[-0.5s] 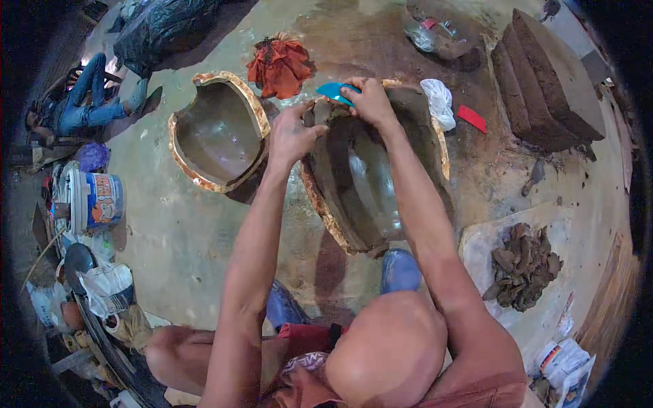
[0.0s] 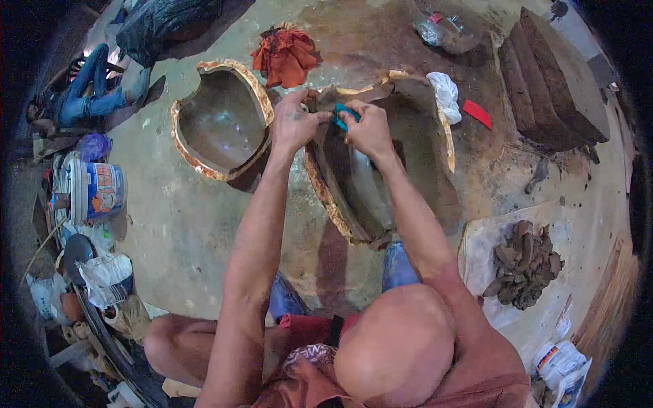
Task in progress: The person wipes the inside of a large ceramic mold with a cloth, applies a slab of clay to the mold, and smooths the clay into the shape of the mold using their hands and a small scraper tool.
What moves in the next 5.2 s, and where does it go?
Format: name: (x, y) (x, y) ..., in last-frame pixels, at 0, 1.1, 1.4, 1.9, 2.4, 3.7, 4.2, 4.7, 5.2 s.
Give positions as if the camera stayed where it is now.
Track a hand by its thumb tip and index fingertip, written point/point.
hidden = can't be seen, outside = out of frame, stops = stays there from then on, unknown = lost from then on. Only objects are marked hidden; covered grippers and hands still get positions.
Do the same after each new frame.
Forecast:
blue plastic scraper: (345, 115) (399, 245) (547, 288) (496, 229) (461, 164) (393, 132) (356, 119) (306, 128) (414, 121)
clump of clay trimmings: (324, 103) (396, 260) hidden hidden hidden hidden hidden hidden hidden
long wide clay strip: hidden hidden hidden hidden hidden (460, 115) (340, 63) (372, 72) hidden
left hand: (324, 117)/(311, 98) (404, 263)/(390, 242) (471, 238)/(478, 202) (316, 184)/(327, 175) (404, 238)/(400, 249) (462, 116)/(467, 104) (323, 30)/(336, 27) (375, 80)/(368, 61) (407, 148)/(368, 109)
right hand: (338, 116)/(336, 113) (416, 269)/(408, 256) (538, 288)/(537, 287) (508, 232)/(503, 230) (473, 171)/(467, 169) (410, 128)/(402, 140) (364, 119)/(360, 126) (314, 128)/(320, 124) (418, 124)/(417, 130)

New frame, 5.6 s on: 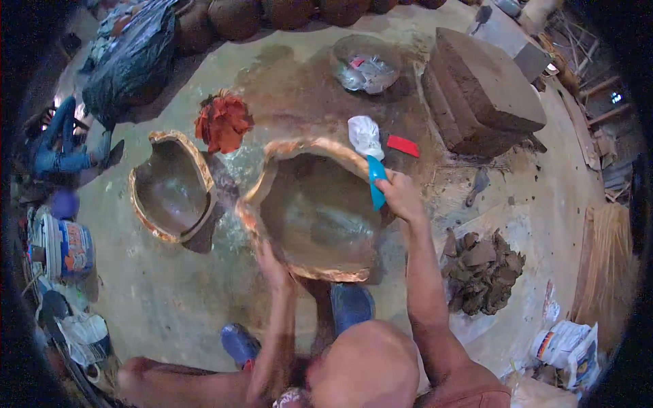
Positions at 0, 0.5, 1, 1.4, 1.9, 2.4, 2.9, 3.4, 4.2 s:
large clay-lined mold half: (314, 212) (329, 199) (326, 195) (326, 195) (326, 195) (326, 195) (326, 195) (315, 200) (318, 253)
blue plastic scraper: (377, 182) (413, 220) (301, 226) (314, 232) (361, 251) (424, 190) (429, 179) stops
thin clay strip: hidden hidden (300, 247) (306, 248) (302, 268) (284, 251) hidden hidden hidden
left hand: (265, 237)/(266, 227) (259, 156)/(272, 154) (313, 250)/(307, 245) (321, 251)/(315, 247) (308, 261)/(307, 259) (292, 258)/(285, 245) (400, 265)/(400, 252) (292, 265)/(303, 255) (233, 263)/(235, 255)
right hand: (379, 181)/(379, 183) (391, 230)/(385, 225) (298, 251)/(295, 243) (309, 248)/(309, 240) (336, 261)/(342, 248) (400, 202)/(408, 176) (474, 256)/(476, 234) (404, 130)/(394, 136) (385, 236)/(389, 218)

